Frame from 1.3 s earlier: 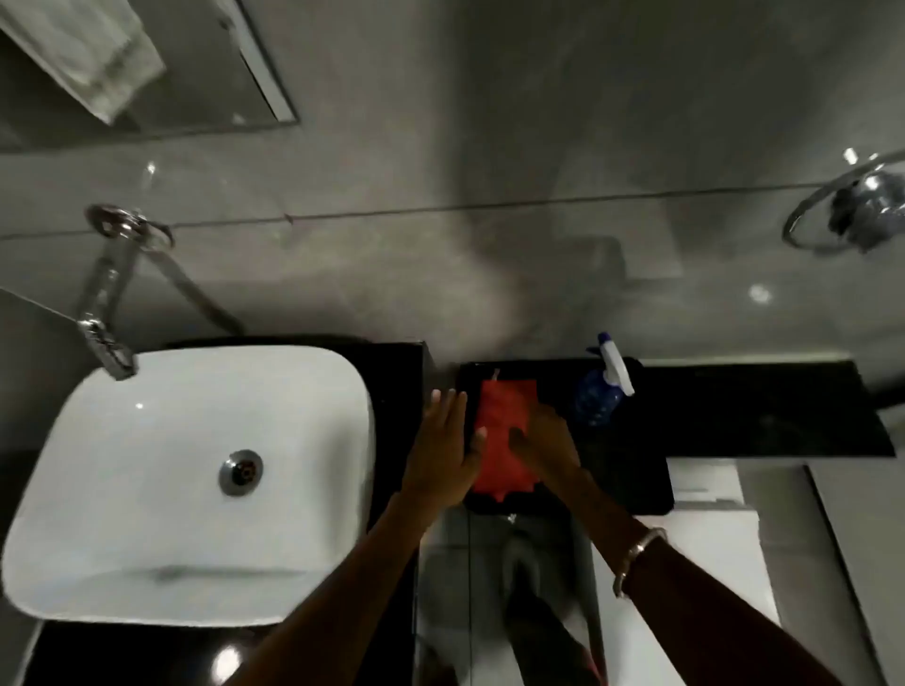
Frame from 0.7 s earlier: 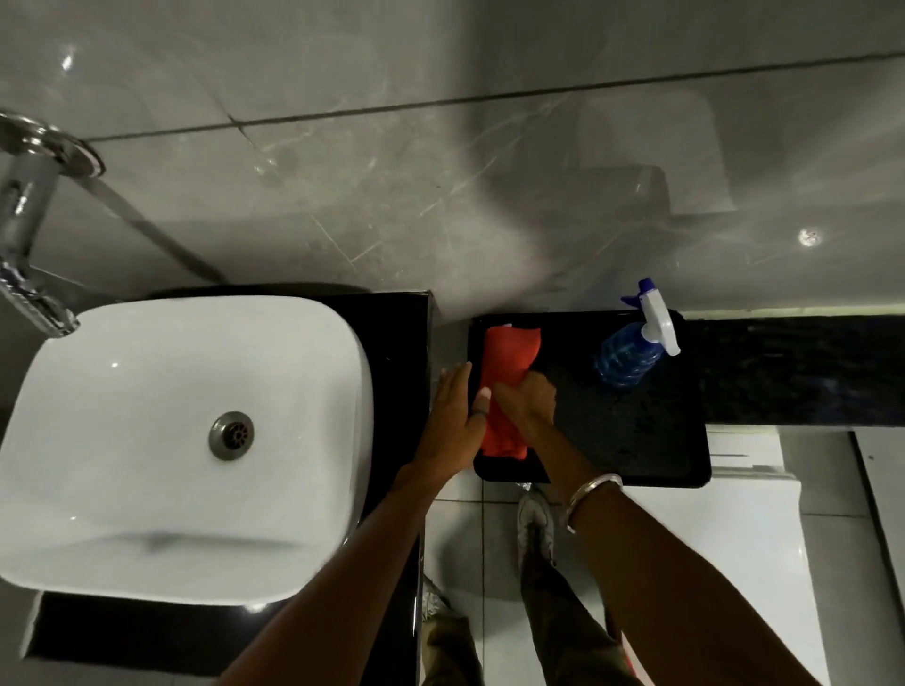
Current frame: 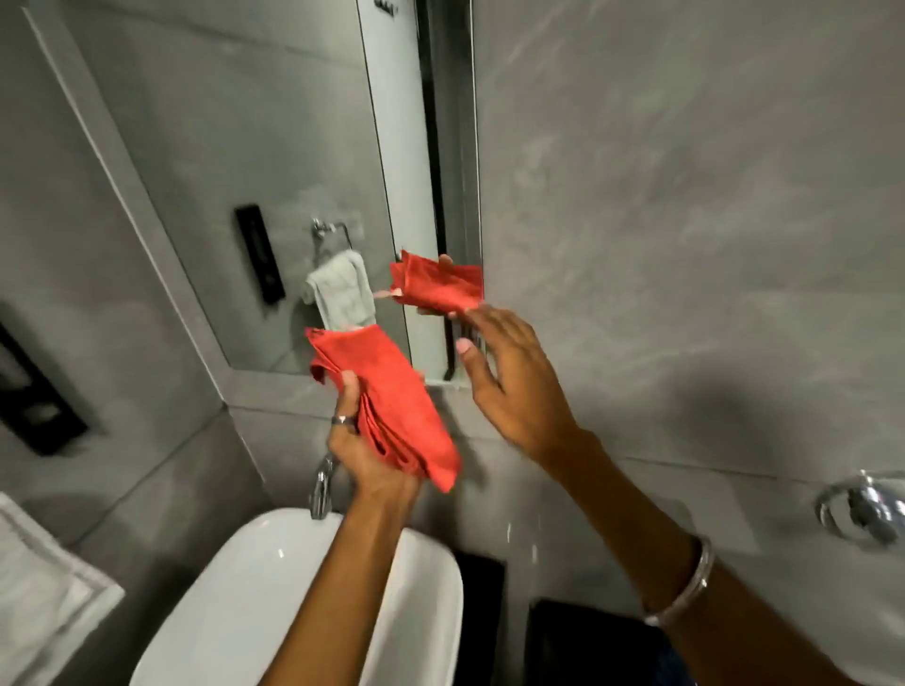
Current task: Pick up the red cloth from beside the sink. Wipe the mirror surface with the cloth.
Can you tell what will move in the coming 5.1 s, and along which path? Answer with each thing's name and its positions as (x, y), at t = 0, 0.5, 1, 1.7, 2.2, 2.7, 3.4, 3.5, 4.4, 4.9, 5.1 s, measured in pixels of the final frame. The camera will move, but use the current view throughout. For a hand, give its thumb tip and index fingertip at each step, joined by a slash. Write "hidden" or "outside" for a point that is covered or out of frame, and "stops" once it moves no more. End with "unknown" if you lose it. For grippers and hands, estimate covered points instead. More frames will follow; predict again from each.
red cloth: (389, 403) outside outside outside (453, 266) (453, 340) outside outside outside (122, 59) (154, 157)
left hand: (359, 367)/(384, 348) outside outside outside (484, 262)/(444, 222) (478, 329)/(438, 292) outside outside outside (113, 15)/outside (156, 128)/(98, 83)
right hand: (466, 347)/(472, 319) outside outside (515, 13)/outside (511, 246)/(524, 188) (522, 289)/(524, 238) outside outside outside outside (181, 121)/(150, 68)

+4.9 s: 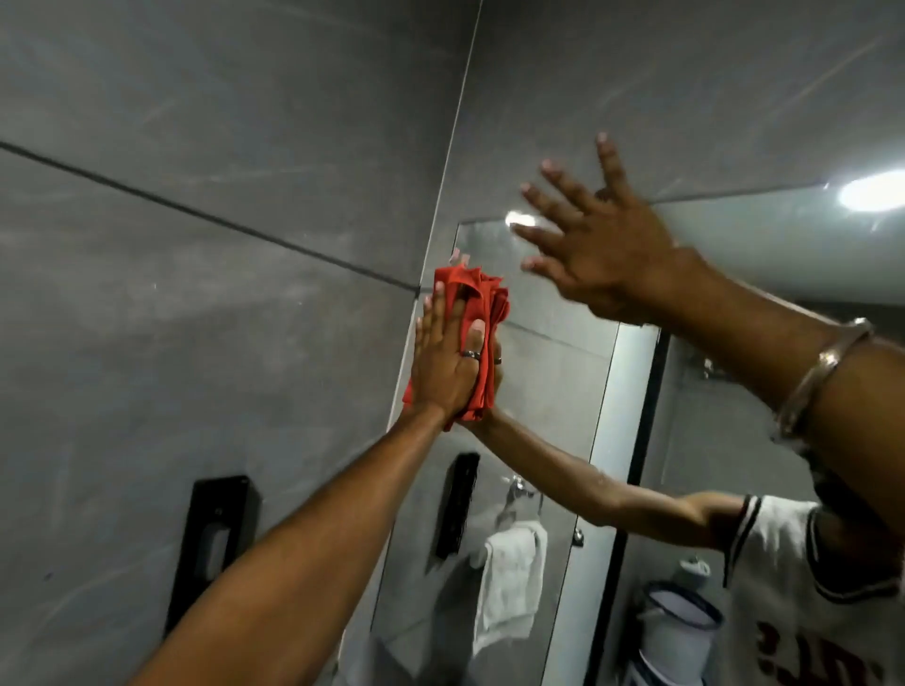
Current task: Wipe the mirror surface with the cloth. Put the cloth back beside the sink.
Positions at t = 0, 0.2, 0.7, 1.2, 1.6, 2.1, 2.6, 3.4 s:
red cloth: (461, 344) (442, 419) (412, 625) outside outside (812, 257) (600, 336) outside
left hand: (475, 318)/(456, 278) (458, 399)/(436, 356) (423, 613)/(394, 567) outside outside (894, 212)/(808, 154) (640, 296)/(573, 264) outside
right hand: (525, 258)/(520, 219) (490, 413)/(482, 360) (512, 646)/(515, 572) outside outside outside (814, 337)/(811, 247) outside

